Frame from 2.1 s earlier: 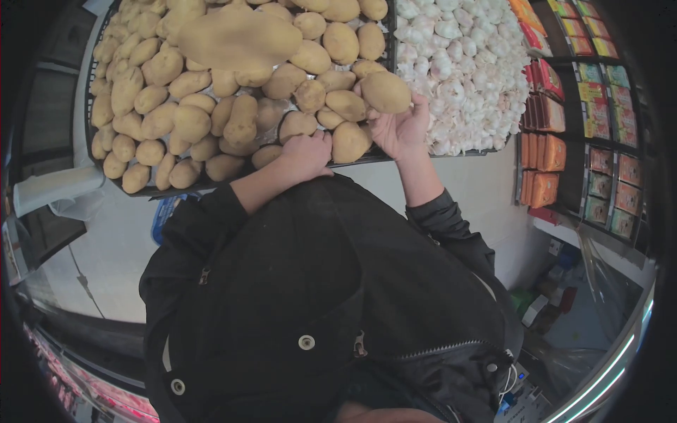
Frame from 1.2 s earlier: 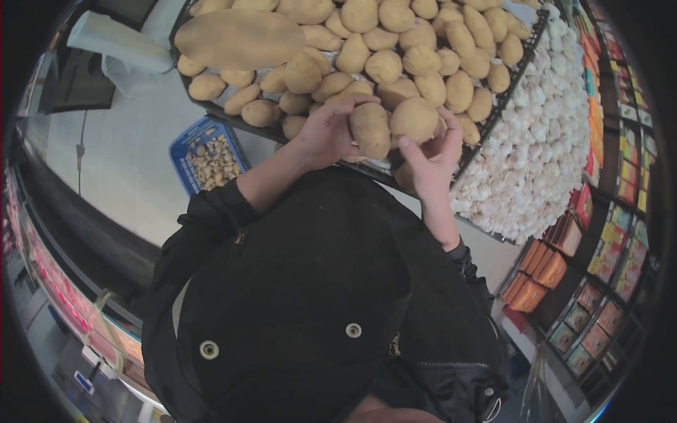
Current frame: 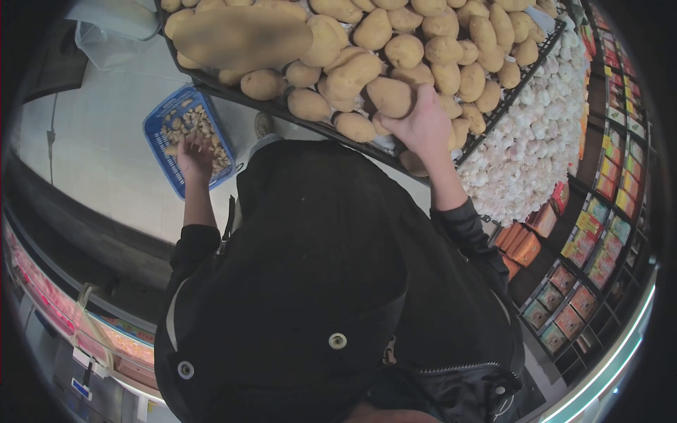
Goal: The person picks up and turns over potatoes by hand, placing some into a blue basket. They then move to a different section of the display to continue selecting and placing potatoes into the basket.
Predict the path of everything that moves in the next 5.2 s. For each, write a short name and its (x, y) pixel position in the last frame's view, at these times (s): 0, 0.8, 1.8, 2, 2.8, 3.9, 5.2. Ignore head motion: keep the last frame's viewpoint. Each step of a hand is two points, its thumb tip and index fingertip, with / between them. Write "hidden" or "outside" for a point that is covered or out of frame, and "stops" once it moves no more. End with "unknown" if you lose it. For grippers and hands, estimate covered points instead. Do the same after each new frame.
rounded potato: (389, 96) (230, 123) hidden hidden hidden hidden hidden
oblong potato: hidden hidden (365, 103) (372, 104) (323, 110) hidden hidden
oval potato: hidden hidden hidden hidden (434, 115) (297, 125) hidden
left hand: (174, 155)/(186, 144) (228, 123)/(239, 102) (364, 118)/(361, 84) (366, 104)/(362, 108) (330, 131)/(321, 91) (243, 100)/(302, 81) (369, 122)/(374, 105)
right hand: (380, 114)/(412, 95) (350, 102)/(356, 94) (400, 79)/(362, 114) (407, 86)/(380, 108) (452, 117)/(418, 94) (303, 153)/(319, 91) (448, 124)/(463, 114)

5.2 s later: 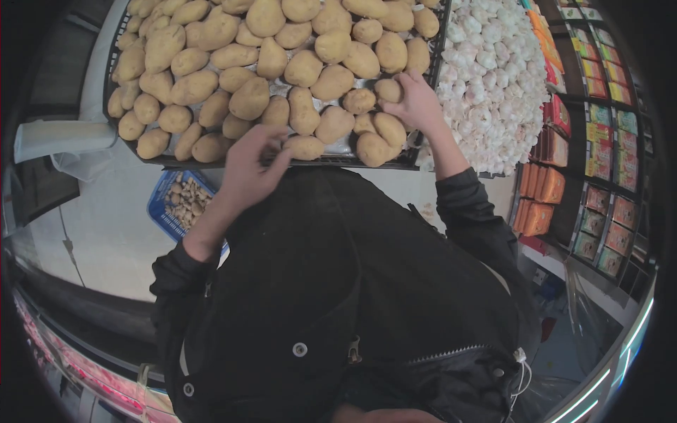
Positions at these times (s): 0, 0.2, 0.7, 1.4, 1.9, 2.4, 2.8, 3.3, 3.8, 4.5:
blemished potato: (360, 100) (365, 102) (323, 105) (184, 250) hidden hidden hidden hidden hidden hidden
oblong potato: (388, 91) (417, 85) (378, 112) (402, 111) hidden hidden hidden hidden hidden hidden
plump potato: hidden hidden hidden (389, 55) (389, 55) (389, 55) (389, 55) (389, 55) (389, 53) (372, 47)
left hand: (278, 149)/(276, 132) (353, 125)/(359, 102) (303, 89)/(340, 89) (172, 254)/(186, 242) (177, 209)/(180, 206) (338, 157)/(345, 138) (354, 163)/(358, 141) (361, 158)/(359, 155) (356, 159)/(355, 153) (357, 125)/(346, 120)
right hand: (379, 106)/(393, 89) (401, 86)/(416, 76) (397, 99)/(382, 94) (383, 134)/(394, 111) (357, 107)/(371, 96) (401, 131)/(405, 130) (409, 153)/(402, 142) (409, 205)/(410, 188) (390, 67)/(390, 62) (388, 59)/(393, 39)

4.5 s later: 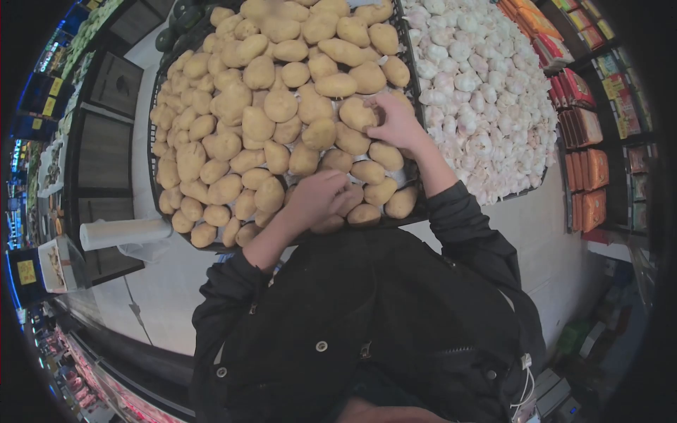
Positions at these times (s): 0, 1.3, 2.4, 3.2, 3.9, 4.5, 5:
large lumpy potato: hidden hidden (375, 85) (375, 120) hidden hidden hidden
long brownish potato: hidden hidden hidden (347, 205) (405, 171) (400, 179) hidden
left hand: (354, 197)/(344, 196) (304, 27)/(297, 19) (328, 81)/(329, 67) (317, 205)/(324, 193) (180, 223)/(180, 218) (173, 199)/(164, 192) (148, 208)/(161, 206)
right hand: (368, 125)/(367, 104) (347, 23)/(360, 9) (395, 82)/(374, 67) (351, 222)/(355, 185) (394, 187)/(414, 164) (396, 189)/(408, 189) (284, 184)/(291, 171)

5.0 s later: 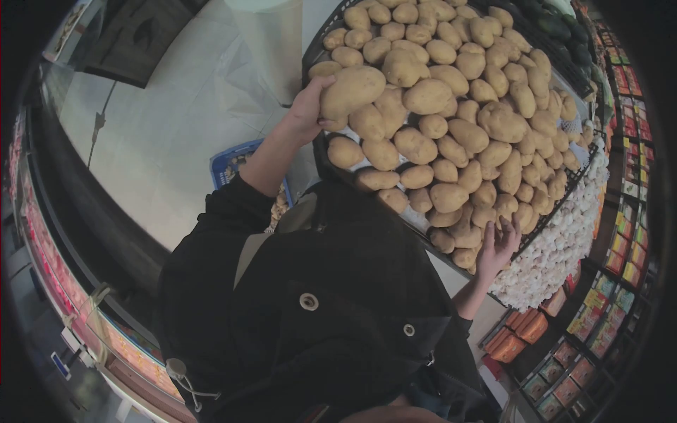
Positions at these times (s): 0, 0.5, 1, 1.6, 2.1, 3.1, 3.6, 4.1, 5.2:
large oblong potato: (352, 91) (261, 148) hidden hidden hidden hidden hidden hidden hidden
small round potato: hidden hidden (435, 192) (483, 220) (452, 201) (450, 203) (450, 203) (450, 203) hidden
left hand: (333, 76)/(346, 91) (256, 143)/(268, 144) (271, 174)/(254, 170) (415, 218)/(423, 204) (410, 220)/(427, 206) (319, 182)/(316, 181) (461, 162)/(484, 150) (438, 212)/(462, 199) (440, 231)/(454, 210)
right hand: (494, 226)/(502, 222) (458, 206)/(462, 200) (435, 203)/(441, 196) (469, 219)/(493, 216) (451, 207)/(465, 205) (484, 166)/(521, 147) (537, 170)/(546, 168) (519, 208)/(545, 218) (515, 236)/(529, 231)

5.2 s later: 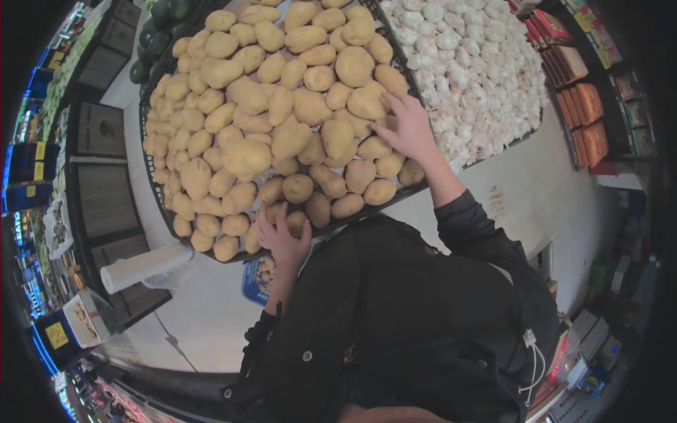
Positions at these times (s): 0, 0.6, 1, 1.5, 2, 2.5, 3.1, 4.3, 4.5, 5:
oval potato: hidden (342, 38) (335, 23) (268, 286) hidden hidden hidden hidden hidden hidden
white padding sheet: hidden hidden outside outside outside (277, 4) outside (312, 241) (313, 257) (313, 257)
left hand: (305, 218)/(286, 200) (302, 289)/(288, 287) (316, 318)/(311, 321) (306, 301)/(307, 302) outside/(260, 422) (340, 318)/(339, 319) (346, 315)/(344, 318) (357, 396)/(358, 392) (358, 394)/(363, 392) (299, 391)/(303, 387)
right hand: (373, 120)/(385, 92) (333, 36)/(345, 37) (333, 31)/(355, 20) (270, 241)/(277, 222) outside (273, 19)/outside outside (315, 314)/(313, 301) (305, 317)/(306, 304) (265, 320)/(269, 311)

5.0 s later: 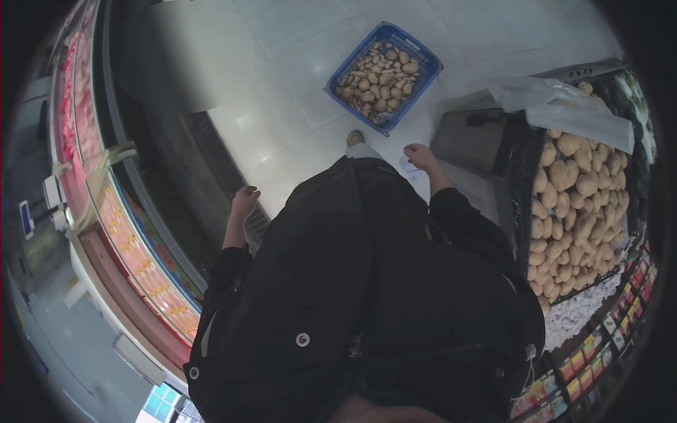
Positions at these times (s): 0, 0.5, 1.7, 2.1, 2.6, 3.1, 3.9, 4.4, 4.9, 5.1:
long potato: hidden hidden hidden hidden (594, 130) (609, 161) (605, 174) stops
plump oval potato: hidden hidden hidden hidden hidden (604, 124) (594, 136) (626, 154) (600, 186) (600, 188)
left hand: (260, 193)/(258, 190) (235, 93)/(233, 95) outside outside (546, 9)/(543, 9) (587, 96)/(594, 111) (596, 117)/(599, 123) (605, 121)/(608, 125) (603, 129)/(606, 140) (603, 125)/(606, 134)
right hand: (405, 148)/(405, 148) (405, 88)/(404, 93) (478, 25)/(472, 29) (550, 60)/(544, 64) (593, 124)/(588, 134) (617, 148)/(612, 158) (584, 129)/(591, 142) (616, 153)/(615, 164) (591, 189)/(583, 204) (590, 182)/(585, 205)

